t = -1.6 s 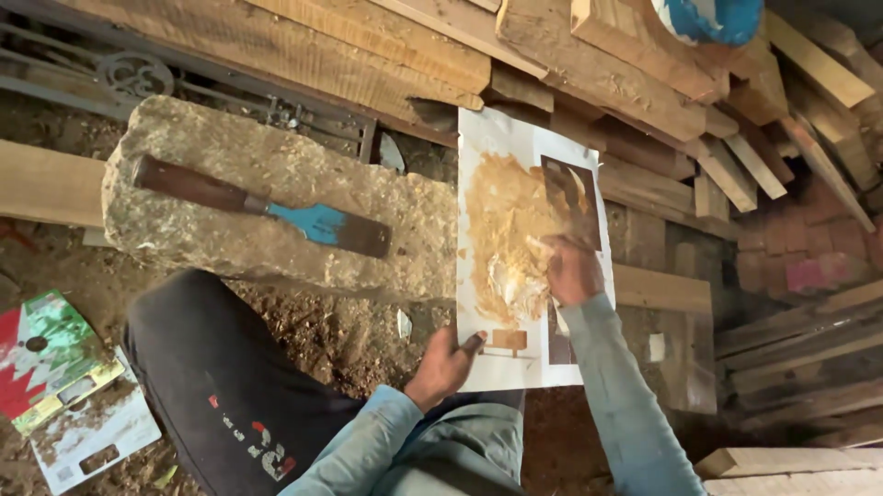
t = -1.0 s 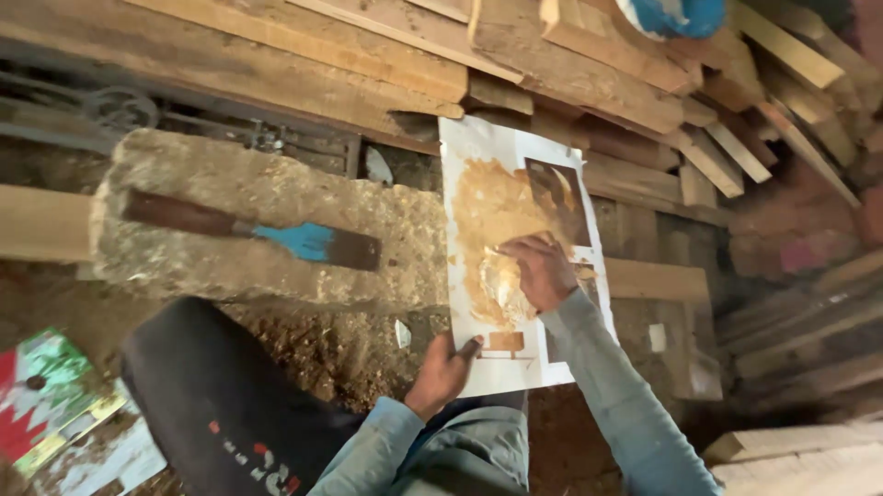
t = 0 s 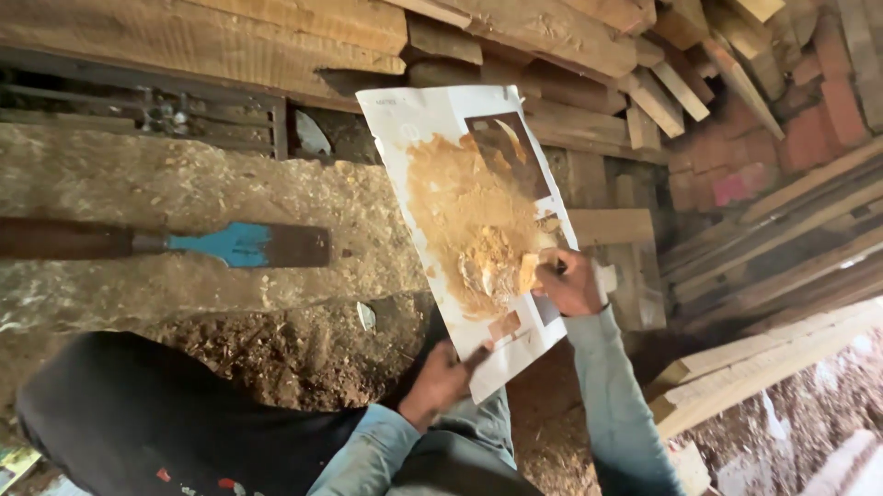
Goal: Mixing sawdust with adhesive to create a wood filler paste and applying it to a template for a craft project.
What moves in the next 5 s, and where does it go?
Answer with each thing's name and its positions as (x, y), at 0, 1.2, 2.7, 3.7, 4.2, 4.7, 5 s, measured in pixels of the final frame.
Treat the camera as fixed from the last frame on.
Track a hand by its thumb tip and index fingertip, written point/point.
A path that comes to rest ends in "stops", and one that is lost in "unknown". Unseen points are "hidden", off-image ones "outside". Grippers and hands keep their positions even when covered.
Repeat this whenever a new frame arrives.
white printed paper sheet: (472, 231) (485, 237) (491, 233) (489, 232) (483, 238) (493, 233) (497, 239)
small flat scraper: (530, 271) (486, 265) (518, 230) (489, 233) (526, 218) (519, 257) (520, 258)
right hand: (538, 265)/(531, 261) (516, 277)/(492, 258) (530, 253)/(516, 226) (522, 247)/(490, 228) (547, 225)/(533, 211) (530, 258)/(528, 248) (519, 251)/(513, 252)

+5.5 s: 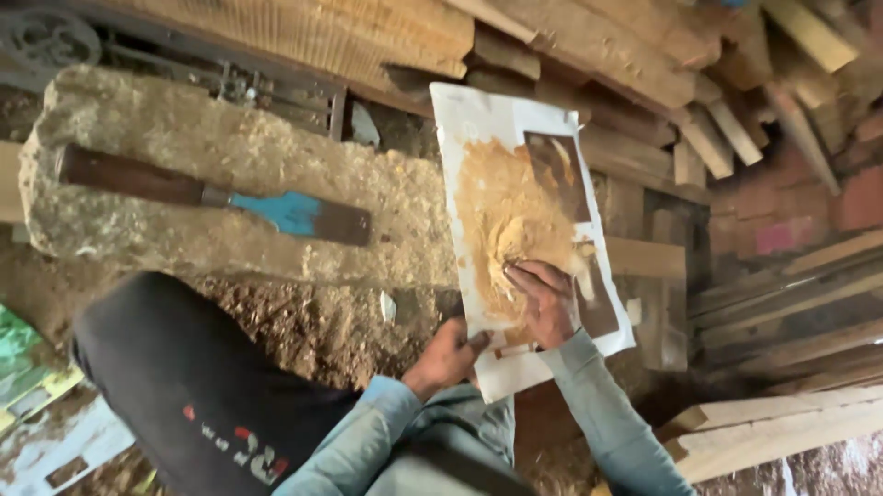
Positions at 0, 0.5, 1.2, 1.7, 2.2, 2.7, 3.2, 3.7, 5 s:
small flat scraper: (509, 267) (517, 228) (531, 212) (538, 278) (534, 252) (531, 268) (502, 244) (536, 255) (501, 239)
left hand: (489, 335)/(496, 335) (491, 335)/(495, 342) (486, 334)/(491, 337) (484, 336)/(490, 338) (487, 338)/(489, 337) (487, 336)/(491, 331) (484, 332)/(488, 330) (477, 324)/(474, 324) (472, 325)/(468, 323)
right hand: (528, 285)/(510, 263) (535, 240)/(520, 224) (547, 222)/(536, 206) (559, 293)/(538, 275) (552, 260)/(535, 243) (541, 280)/(527, 266) (526, 253)/(500, 235) (549, 263)/(534, 252) (517, 274)/(496, 248)

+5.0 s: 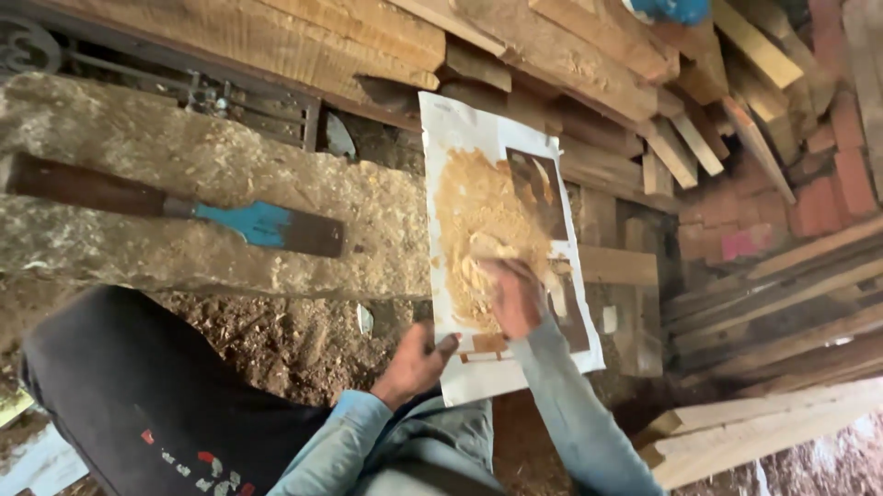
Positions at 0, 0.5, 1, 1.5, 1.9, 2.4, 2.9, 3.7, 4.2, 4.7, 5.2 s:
small flat scraper: (486, 252) (511, 251) (524, 262) (504, 307) (493, 233) (512, 292) (506, 274) (494, 309) (475, 254) (508, 265) (507, 287)
right hand: (502, 286)/(481, 261) (531, 265)/(522, 241) (535, 268)/(529, 260) (524, 327)/(508, 299) (506, 254)/(496, 229) (532, 302)/(503, 286) (524, 280)/(508, 264) (510, 324)/(492, 301) (489, 264)/(465, 246) (529, 275)/(518, 260) (510, 308)/(501, 288)

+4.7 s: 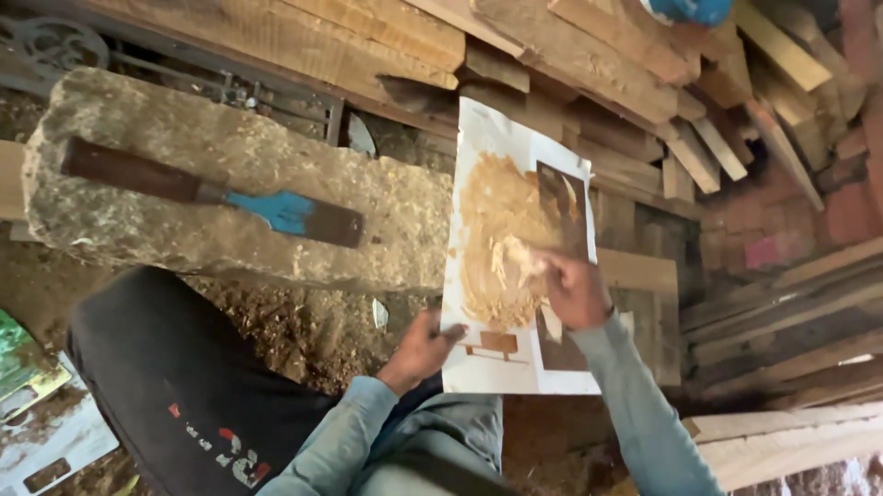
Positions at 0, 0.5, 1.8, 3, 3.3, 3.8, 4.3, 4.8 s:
white printed paper sheet: (521, 254) (527, 253) (527, 253) (519, 258) (493, 228) (485, 239) (476, 229) (493, 216)
small flat scraper: (524, 259) (522, 280) (521, 276) (573, 304) (586, 323) (571, 303) (542, 272) (526, 244)
left hand: (465, 329)/(471, 326) (469, 325)/(474, 321) (472, 335)/(475, 329) (475, 339)/(473, 337) (511, 361)/(515, 371) (545, 426)/(542, 427) (419, 186)/(384, 145) (422, 184)/(393, 146)
right hand: (545, 269)/(534, 254) (525, 300)/(516, 280) (534, 285)/(522, 267) (585, 323)/(581, 308) (608, 344)/(600, 326) (586, 307)/(582, 300) (545, 273)/(550, 271) (540, 249)/(537, 244)

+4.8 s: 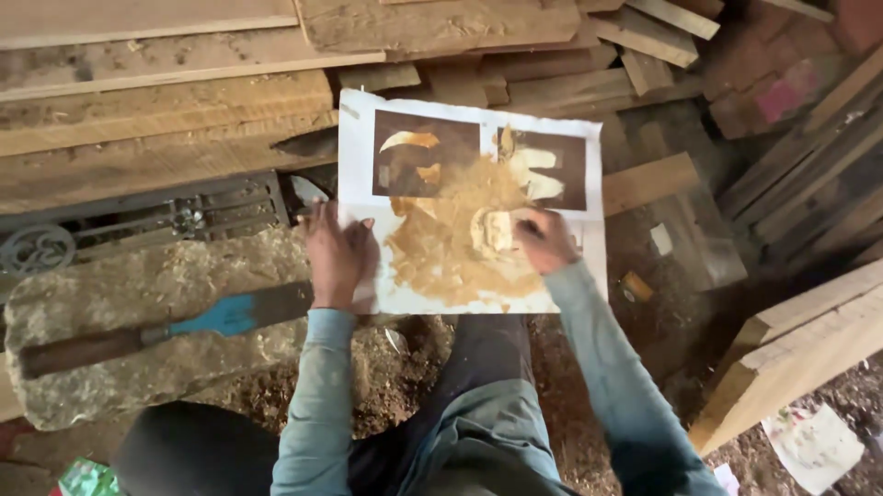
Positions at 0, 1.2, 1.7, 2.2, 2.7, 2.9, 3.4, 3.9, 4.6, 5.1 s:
small flat scraper: (502, 229) (536, 236) (522, 227) (534, 270) (544, 235) (530, 238) (524, 233) (518, 276) (484, 268) (484, 223)
left hand: (374, 223)/(333, 202) (356, 238)/(341, 225) (355, 236)/(345, 222) (359, 231)/(348, 218) (357, 236)/(344, 221) (354, 239)/(342, 224) (352, 240)/(334, 218) (345, 238)/(331, 218) (347, 231)/(332, 216) (352, 229)/(336, 216)
right hand: (516, 229)/(514, 224) (548, 244)/(550, 241) (531, 227)/(529, 222) (561, 273)/(538, 265) (557, 243)/(551, 235) (538, 246)/(537, 241) (533, 230)/(530, 216) (536, 274)/(512, 264) (515, 270)/(481, 264) (511, 231)/(482, 227)

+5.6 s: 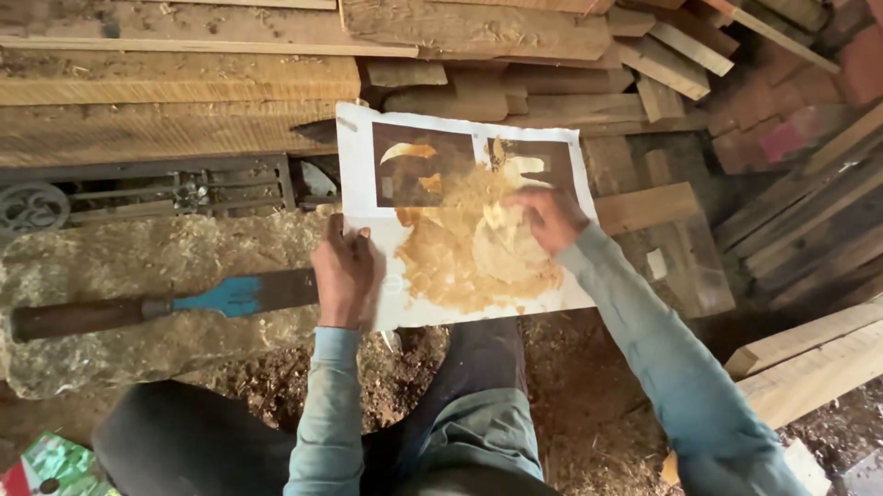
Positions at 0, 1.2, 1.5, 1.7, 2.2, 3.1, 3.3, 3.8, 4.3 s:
white printed paper sheet: (469, 218) (482, 237) (487, 234) (481, 232) stops
small flat scraper: (508, 209) (519, 196) (505, 229) (512, 276) (518, 217) (493, 214) (488, 245) (503, 215) (499, 245)
left hand: (363, 230)/(340, 215) (365, 245)/(340, 224) (425, 268)/(402, 215) (427, 268)/(404, 220) (429, 271)/(403, 224) (427, 262)/(399, 222) (429, 267)/(400, 225) stops
right hand: (532, 213)/(503, 201) (536, 209)/(521, 189) (514, 258)/(499, 234) (532, 292)/(505, 275) (530, 235)/(515, 212) (512, 224)/(493, 209) (509, 259)/(483, 243) (519, 234)/(507, 213) (514, 273)/(493, 260)

